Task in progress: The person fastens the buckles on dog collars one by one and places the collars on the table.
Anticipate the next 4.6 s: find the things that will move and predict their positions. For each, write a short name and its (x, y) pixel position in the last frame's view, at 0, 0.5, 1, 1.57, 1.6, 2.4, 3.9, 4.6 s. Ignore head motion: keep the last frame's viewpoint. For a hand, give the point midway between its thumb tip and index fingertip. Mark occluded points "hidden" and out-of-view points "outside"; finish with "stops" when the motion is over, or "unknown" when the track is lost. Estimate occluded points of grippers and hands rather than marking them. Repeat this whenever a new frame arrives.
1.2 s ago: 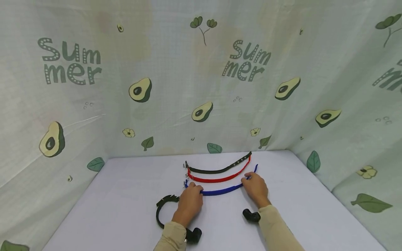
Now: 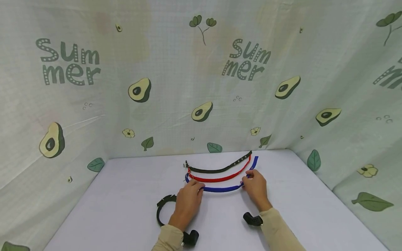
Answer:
blue dog collar: (223, 190) (222, 194) (221, 200) (222, 204) (222, 204) (221, 209) (220, 217) (221, 222)
left hand: (205, 191) (204, 187) (202, 186) (198, 180) (198, 180) (194, 178) (196, 180) (197, 179)
right hand: (248, 177) (248, 179) (244, 181) (243, 179) (243, 179) (241, 180) (236, 183) (231, 183)

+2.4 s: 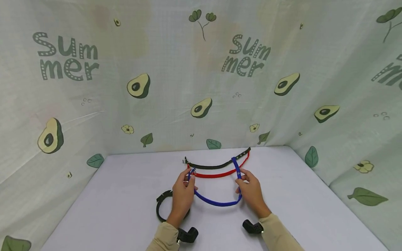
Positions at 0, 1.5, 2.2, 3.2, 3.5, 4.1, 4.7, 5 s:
blue dog collar: (220, 204) (219, 212) (220, 217) (220, 224) stops
left hand: (193, 174) (195, 176) (197, 175) (203, 178) (206, 179) (211, 182) stops
right hand: (239, 176) (235, 179) (230, 179) (223, 187) (222, 188) stops

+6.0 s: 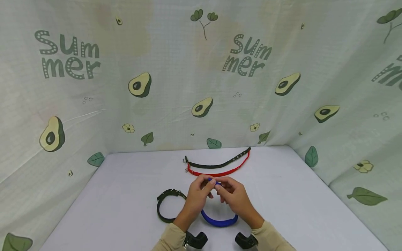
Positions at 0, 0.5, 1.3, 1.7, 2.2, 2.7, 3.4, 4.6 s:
left hand: (216, 182) (212, 177) (221, 185) (220, 185) (221, 186) (221, 187) (222, 189) (220, 186)
right hand: (216, 186) (217, 188) (223, 183) (223, 181) stops

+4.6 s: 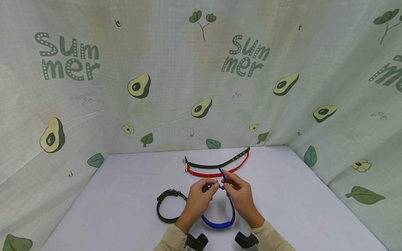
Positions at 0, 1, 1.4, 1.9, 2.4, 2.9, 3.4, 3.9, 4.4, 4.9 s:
left hand: (219, 186) (219, 185) (219, 184) (219, 185) (218, 186) (220, 185) (219, 184) (217, 183) (217, 182) (213, 180)
right hand: (224, 179) (227, 183) (228, 184) (230, 185) (228, 185) (227, 186) (226, 186) (225, 184) (220, 186) (221, 186)

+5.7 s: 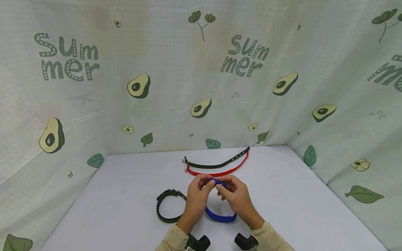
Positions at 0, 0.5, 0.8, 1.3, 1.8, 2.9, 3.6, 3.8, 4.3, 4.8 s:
left hand: (214, 181) (212, 179) (208, 176) (205, 175) (204, 174) (220, 185) stops

